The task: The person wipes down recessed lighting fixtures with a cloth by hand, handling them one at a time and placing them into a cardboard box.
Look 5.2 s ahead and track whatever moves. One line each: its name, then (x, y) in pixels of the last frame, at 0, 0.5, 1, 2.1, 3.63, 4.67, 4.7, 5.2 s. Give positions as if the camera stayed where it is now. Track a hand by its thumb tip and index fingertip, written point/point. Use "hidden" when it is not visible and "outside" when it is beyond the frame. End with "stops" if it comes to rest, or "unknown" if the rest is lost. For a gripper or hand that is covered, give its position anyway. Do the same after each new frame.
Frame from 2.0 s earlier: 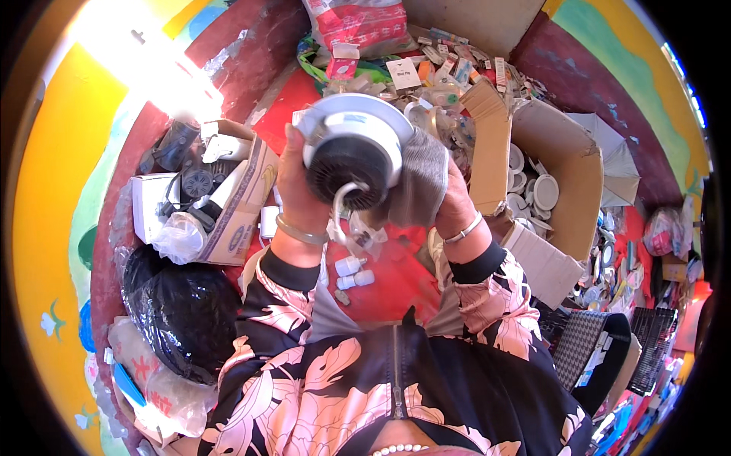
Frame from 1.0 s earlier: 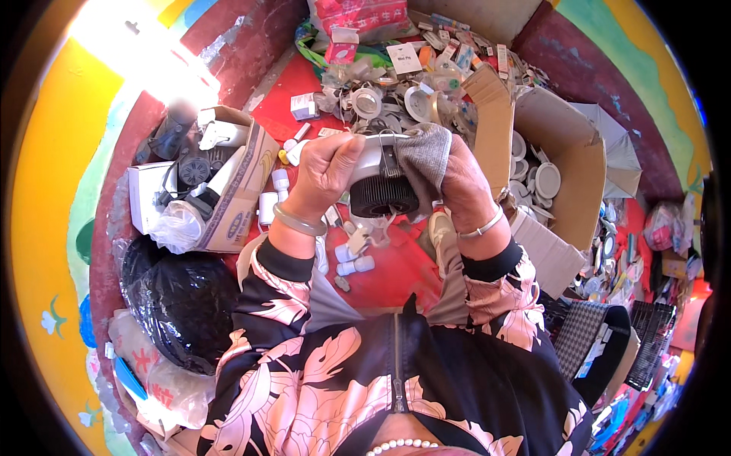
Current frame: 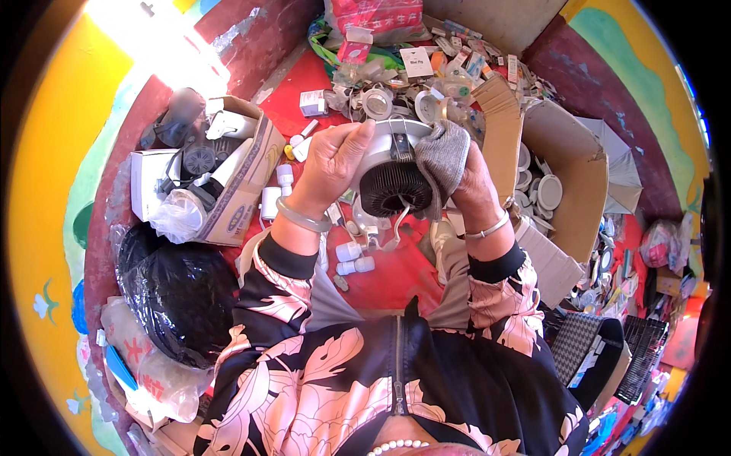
white recessed light with black heat sink: (394, 166) (378, 140) (401, 171) (371, 127) (358, 110) (398, 147) (398, 148) (389, 156)
gray cleaning cloth: (442, 162) (444, 163) (447, 160) (424, 148) (400, 158) (460, 152) (460, 153) (458, 165)
left hand: (369, 126)/(369, 152) (320, 97)/(363, 96) (371, 127)/(386, 146) (315, 116)/(354, 101) (307, 112)/(348, 97) (332, 114)/(372, 106) (334, 117)/(370, 108) (332, 124)/(363, 122)
right hand: (424, 155)/(423, 137) (439, 170)/(429, 130) (435, 151)/(426, 137) (419, 144)/(409, 113) (394, 153)/(397, 123) (452, 135)/(442, 116) (454, 135)/(444, 117) (444, 150)/(435, 130)

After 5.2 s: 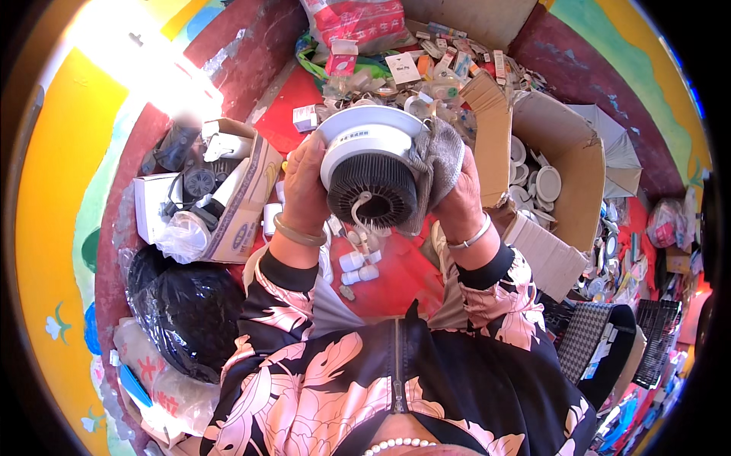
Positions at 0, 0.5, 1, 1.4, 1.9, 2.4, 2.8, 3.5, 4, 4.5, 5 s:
white recessed light with black heat sink: (370, 164) (339, 132) (376, 156) (383, 173) (393, 208) (361, 156) (326, 124) (357, 126) (376, 134) (347, 112) (382, 123)
gray cleaning cloth: (437, 166) (400, 173) (443, 147) (433, 142) (414, 179) (455, 139) (448, 132) (411, 138) (423, 136) (376, 153) (441, 134)
left hand: (314, 140)/(343, 135) (274, 125)/(323, 103) (316, 133)/(350, 123) (347, 149)/(362, 159) (385, 176)/(391, 185) (300, 125)/(339, 115) (288, 130)/(309, 111) (317, 132)/(338, 110) (331, 131)/(354, 114) (309, 124)/(330, 108) (330, 119)/(359, 102)
right hand: (422, 153)/(412, 135) (395, 163)/(386, 135) (443, 140)/(428, 119) (422, 154)/(412, 137) (400, 181)/(390, 166) (485, 124)/(473, 103) (458, 125)/(430, 99) (390, 138)/(401, 112) (422, 111)/(407, 106) (367, 159)/(367, 135) (437, 113)/(431, 106)

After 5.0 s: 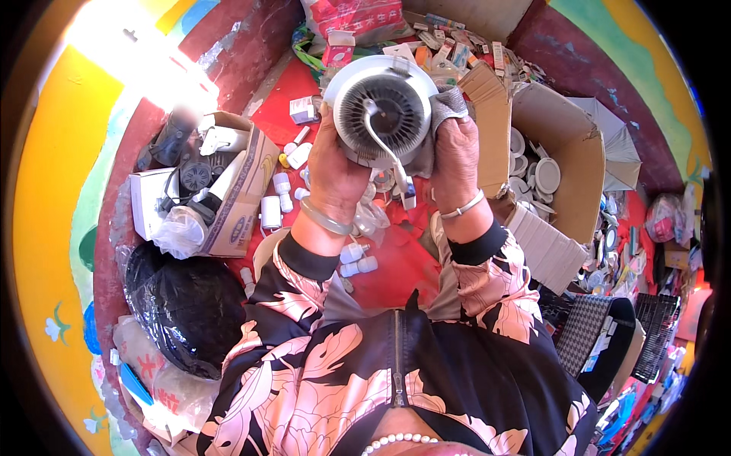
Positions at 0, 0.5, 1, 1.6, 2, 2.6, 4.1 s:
white recessed light with black heat sink: (382, 112) (396, 148) (395, 186) (396, 125) (395, 115) (387, 156) (351, 117)
gray cleaning cloth: (441, 123) (461, 104) (422, 149) (455, 115) (454, 118) (448, 117) (387, 134)
left hand: (327, 109)/(357, 92) (351, 114)/(377, 121) (387, 149)/(395, 158) (348, 114)/(367, 106) (331, 106)/(364, 94) (350, 117)/(370, 137) (311, 105)/(353, 91)
right hand: (438, 102)/(431, 95) (489, 85)/(459, 77) (411, 150)/(396, 148) (449, 104)/(436, 95) (453, 101)/(433, 91) (463, 104)/(446, 96) (384, 173)/(370, 144)

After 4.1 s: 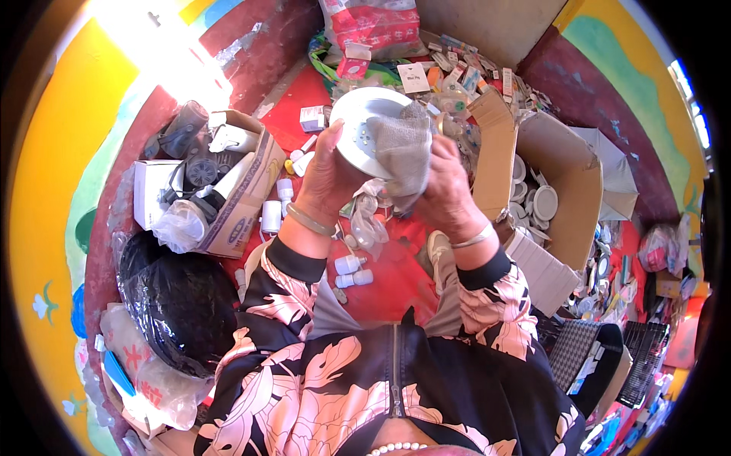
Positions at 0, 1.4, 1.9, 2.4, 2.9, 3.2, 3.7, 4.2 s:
white recessed light with black heat sink: (372, 132) (394, 148) (407, 145) (408, 146) (416, 172) (414, 182) (387, 143) (342, 124)
gray cleaning cloth: (404, 153) (424, 139) (407, 196) (401, 176) (441, 218) (428, 159) (409, 210) (448, 203)
left hand: (337, 116)/(376, 107) (373, 167)/(363, 107) (390, 172)/(379, 116) (404, 191)/(379, 113) (397, 188)/(394, 125) (395, 178)/(402, 136) (367, 161)/(360, 108) (282, 134)/(317, 96)
right hand: (397, 189)/(388, 160) (442, 156)/(429, 140) (411, 178)/(398, 174) (402, 170)/(391, 156) (449, 204)/(431, 198) (440, 163)/(429, 155) (418, 188)/(404, 182) (465, 174)/(448, 164)

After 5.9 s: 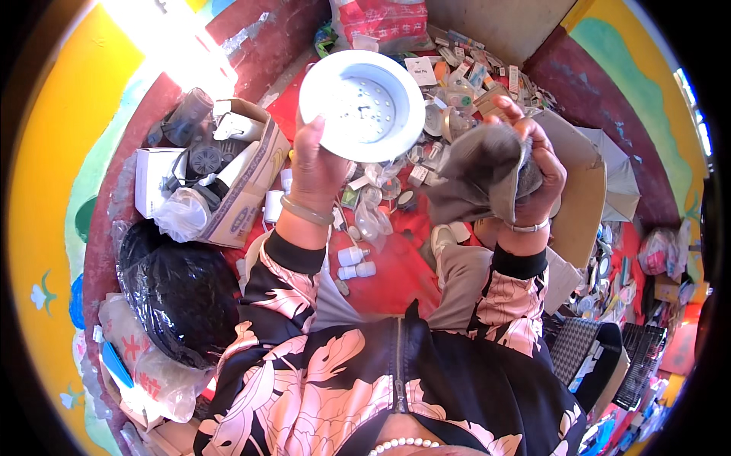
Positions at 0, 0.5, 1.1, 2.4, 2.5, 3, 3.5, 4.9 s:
white recessed light with black heat sink: (361, 107) (379, 125) (392, 135) (341, 104) (345, 105) (382, 117) (369, 114) (378, 125)
gray cleaning cloth: (482, 173) (429, 216) (423, 209) (444, 157) (446, 161) (404, 127) (360, 190) (386, 184)
left hand: (317, 116)/(333, 83) (339, 147)/(342, 83) (356, 178)/(343, 72) (287, 111)/(315, 76) (291, 112)/(320, 78) (346, 137)/(338, 87) (326, 125)/(325, 93) (350, 111)/(360, 99)
right hand: (540, 140)/(520, 117) (421, 137)/(405, 151) (418, 152)/(405, 153) (472, 125)/(462, 114) (466, 134)/(465, 123) (398, 163)/(390, 136) (368, 181)/(350, 150) (394, 182)/(386, 153)

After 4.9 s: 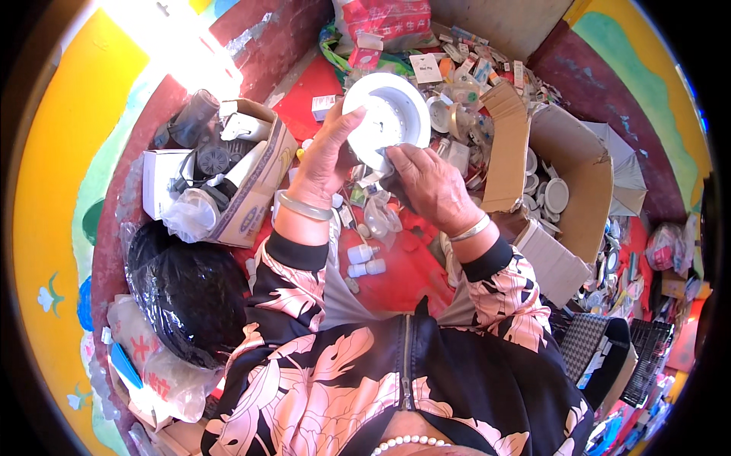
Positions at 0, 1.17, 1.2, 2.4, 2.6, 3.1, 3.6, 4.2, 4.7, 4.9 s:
white recessed light with black heat sink: (386, 122) (400, 188) (399, 188) (378, 158) (375, 144) (372, 120) (374, 117) (396, 132) (387, 128) (355, 110)
gray cleaning cloth: (395, 180) hidden hidden (400, 163) (391, 197) (418, 193) (455, 143) (395, 133) (394, 142) (426, 182)
left hand: (359, 108)/(367, 96) (399, 146)/(406, 148) (401, 151)/(406, 151) (366, 125)/(374, 122) (356, 119)/(362, 110) (323, 107)/(348, 91) (326, 106)/(351, 92) (378, 128)/(377, 103) (365, 117)/(368, 101) (315, 104)/(331, 90)
right hand: (404, 178)/(395, 150) (428, 186)/(406, 164) (426, 187)/(404, 165) (416, 180)/(397, 153) (401, 199)/(389, 167) (438, 181)/(417, 166) (486, 141)/(470, 108) (399, 164)/(382, 136) (419, 163)/(393, 147) (475, 148)/(443, 132)

